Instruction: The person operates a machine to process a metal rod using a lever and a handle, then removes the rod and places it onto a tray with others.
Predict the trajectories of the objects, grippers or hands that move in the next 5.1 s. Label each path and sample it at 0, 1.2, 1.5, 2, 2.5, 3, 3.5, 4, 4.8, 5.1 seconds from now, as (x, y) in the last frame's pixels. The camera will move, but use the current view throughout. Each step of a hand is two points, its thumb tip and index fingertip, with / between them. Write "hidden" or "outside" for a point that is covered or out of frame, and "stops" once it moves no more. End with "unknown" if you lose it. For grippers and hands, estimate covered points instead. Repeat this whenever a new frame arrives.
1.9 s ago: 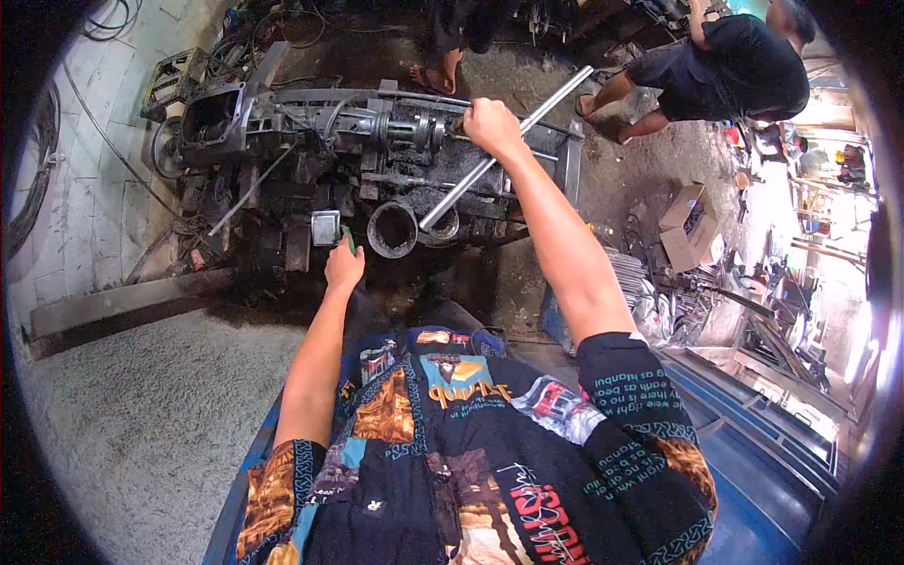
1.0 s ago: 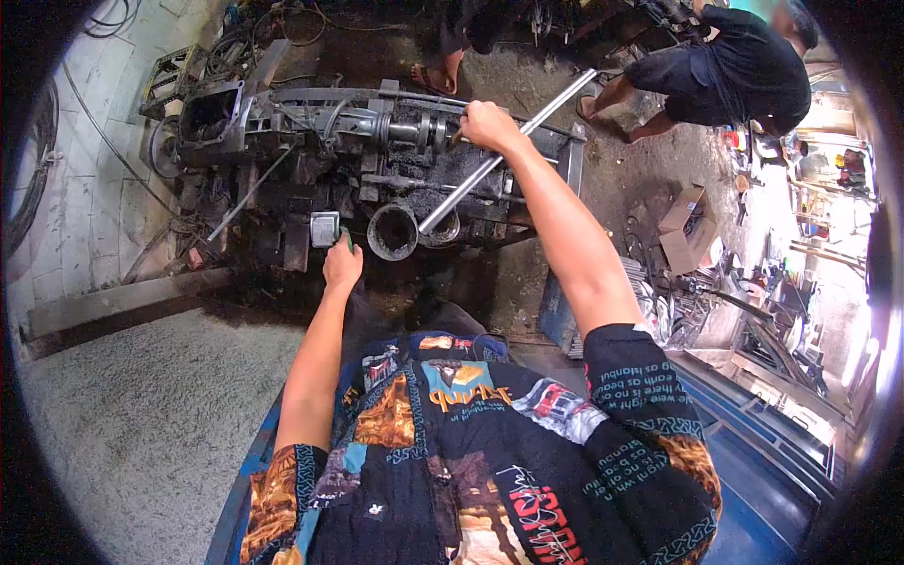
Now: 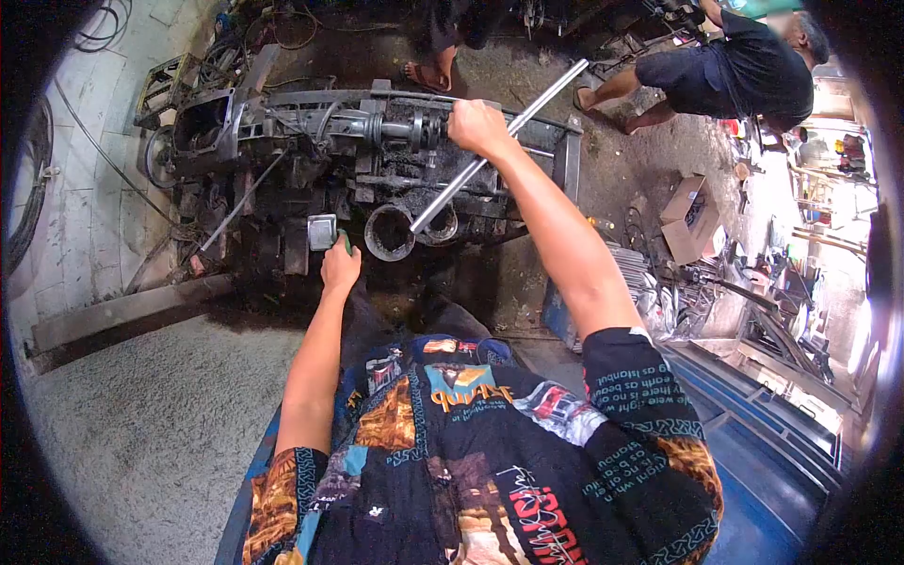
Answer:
small wooden-handled paintbrush: hidden (448, 134) (454, 123) (449, 130) (544, 104) (534, 232) (527, 198) (527, 201) stops
right hand: (457, 117)/(464, 121) (462, 119)/(465, 122) (468, 106)/(474, 111) (457, 112)/(466, 117) (566, 122)/(555, 118) (542, 243)/(539, 238) (524, 233)/(529, 209) (516, 162)/(521, 156) (468, 102)/(479, 95) (470, 102)/(478, 93)

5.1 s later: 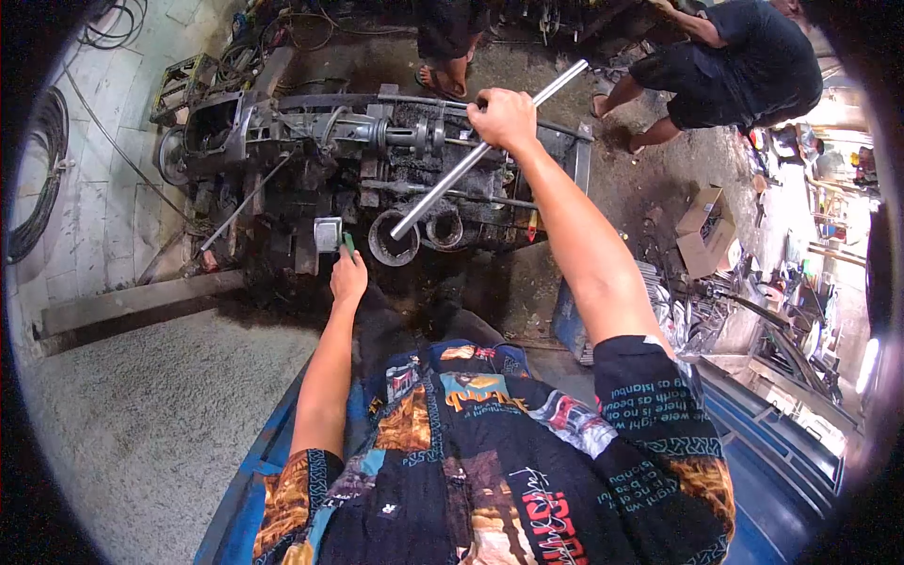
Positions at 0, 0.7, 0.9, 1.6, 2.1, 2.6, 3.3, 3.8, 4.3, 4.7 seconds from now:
long thin steel lever bar: (244, 203) (244, 203) (244, 203) (244, 203) (244, 203) (244, 203) (244, 203) (244, 211) (252, 183) (229, 178)
left hand: (357, 252)/(345, 245) (357, 254)/(348, 253) (358, 254)/(349, 255) (358, 254)/(348, 253) (358, 254)/(348, 254) (364, 264)/(354, 268) (360, 272)/(344, 273) (238, 226)/(231, 227) (215, 205)/(206, 189) (226, 216)/(220, 194)
right hand: (472, 108)/(482, 99) (473, 104)/(482, 101) (471, 105)/(480, 102) (470, 105)/(479, 100) (468, 105)/(477, 99) (467, 102)/(475, 101) (468, 100)/(477, 97) (364, 129)/(380, 130) (247, 182)/(272, 190) (228, 183)/(243, 183)

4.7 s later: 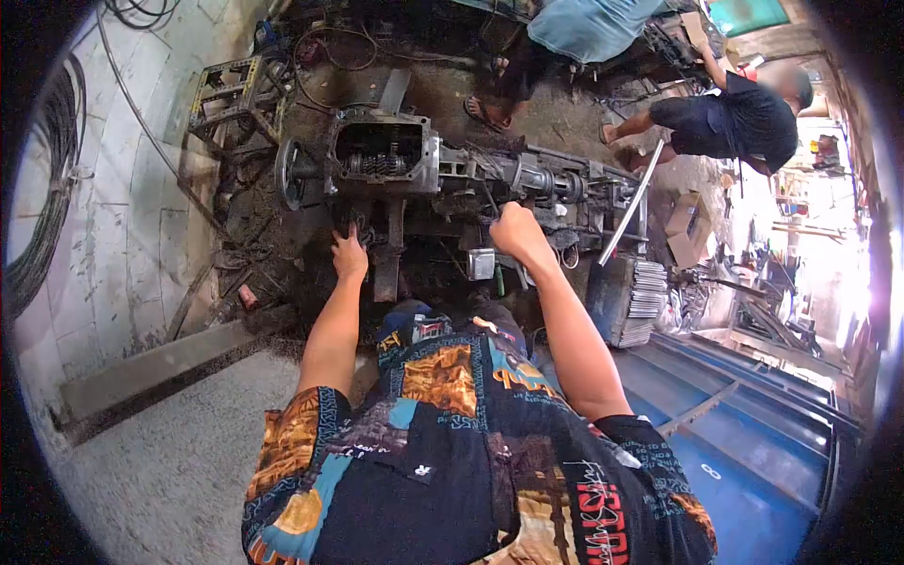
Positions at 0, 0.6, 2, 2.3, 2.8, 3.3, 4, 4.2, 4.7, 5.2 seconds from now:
long thin steel lever bar: (500, 219) (446, 226) (448, 190) (466, 160) (475, 140) (478, 159) (530, 240) (533, 237) (521, 231) (522, 237)
left hand: (365, 248)/(351, 224) (287, 178)/(267, 154) (290, 171)/(271, 178) (290, 163)/(270, 168) (291, 156)/(271, 162) (289, 165)/(269, 171) (347, 235)/(327, 232) (360, 238)/(337, 226) (371, 247)/(351, 218) (374, 249)/(352, 218)
right hand: (498, 224)/(507, 225) (443, 209)/(450, 206) (445, 184)/(445, 182) (472, 160)/(479, 162) (459, 148)/(460, 146) (465, 158)/(469, 159) (530, 241)/(534, 251) (525, 232)/(530, 242) (508, 232)/(508, 231) (505, 229)/(505, 229)

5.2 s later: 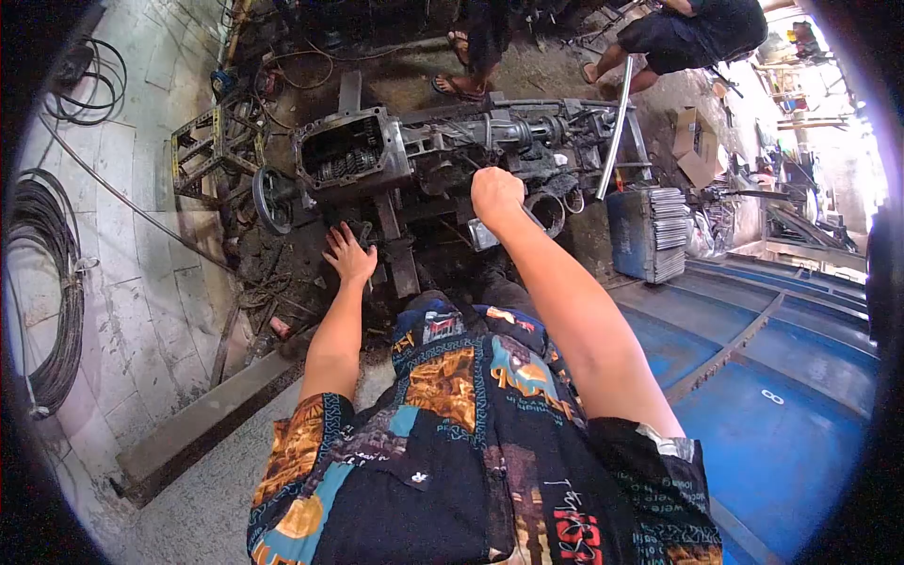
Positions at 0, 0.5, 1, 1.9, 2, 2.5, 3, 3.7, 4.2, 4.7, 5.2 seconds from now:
long thin steel lever bar: (501, 192) (482, 183) (493, 182) (492, 183) (495, 185) (486, 206) stops
left hand: (371, 247)/(341, 224) (377, 231)/(362, 214) (374, 239)/(362, 221) (396, 194)/(386, 172) (405, 183)/(396, 161) (484, 118)/(461, 98) (582, 146)/(566, 130) (515, 247)/(500, 253) (512, 223)/(517, 235) (518, 231)/(504, 239) (523, 233)/(508, 233)
right hand: (483, 189)/(484, 189) (473, 192)/(475, 187) (483, 186)/(484, 183) (479, 182)/(478, 173) (483, 182)/(481, 173) (578, 143)/(576, 141) (616, 126)/(610, 121) (608, 119)/(604, 112) stops

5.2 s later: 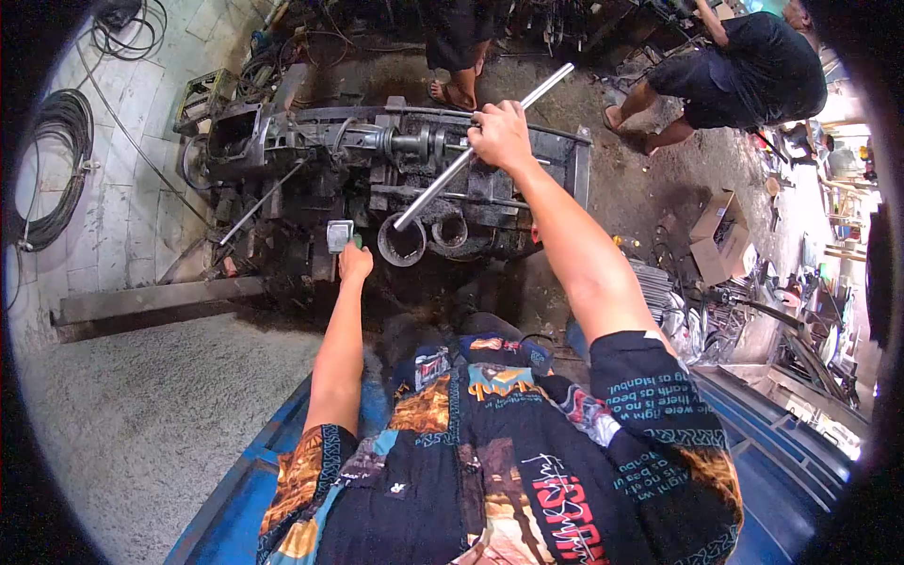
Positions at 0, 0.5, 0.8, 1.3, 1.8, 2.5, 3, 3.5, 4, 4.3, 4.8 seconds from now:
thick silver metal rod: (480, 144) (483, 143) (485, 144) (485, 143) (487, 142) (491, 144) (492, 143) (494, 144) stops
right hand: (472, 129)/(479, 124) (474, 128)/(481, 123) (475, 129)/(482, 124) (477, 128)/(484, 123) (480, 129)/(485, 124) (482, 129)/(487, 122) (486, 130)/(490, 123) (489, 130)/(493, 124) stops

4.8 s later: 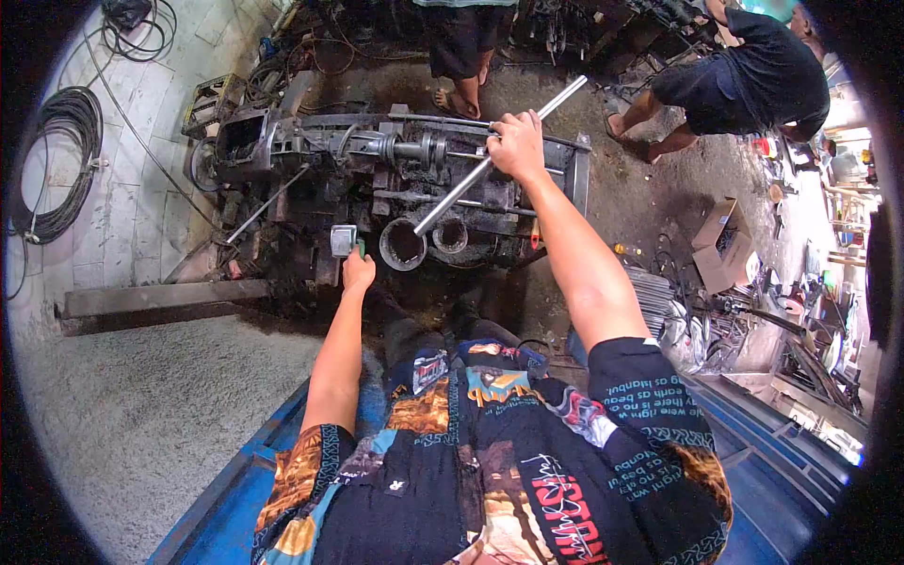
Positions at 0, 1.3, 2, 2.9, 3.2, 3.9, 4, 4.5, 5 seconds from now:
thick silver metal rod: (499, 151) (502, 154) (507, 155) (511, 158) (519, 161) (519, 165) (519, 161) (520, 150) (533, 143)
left hand: (367, 255)/(357, 245) (367, 256)/(358, 246) (367, 256)/(357, 245) (368, 256)/(358, 246) (364, 258)/(358, 254) (377, 273)/(368, 278) (373, 272)/(361, 276) (465, 218)/(450, 192) (480, 206)/(458, 211)
right hand: (492, 138)/(495, 131) (499, 137)/(500, 129) (502, 138)/(502, 132) (507, 140)/(508, 133) (518, 139)/(518, 132) (519, 141)/(522, 136) (518, 140)/(521, 136) (509, 141)/(518, 133) (551, 116)/(559, 114)

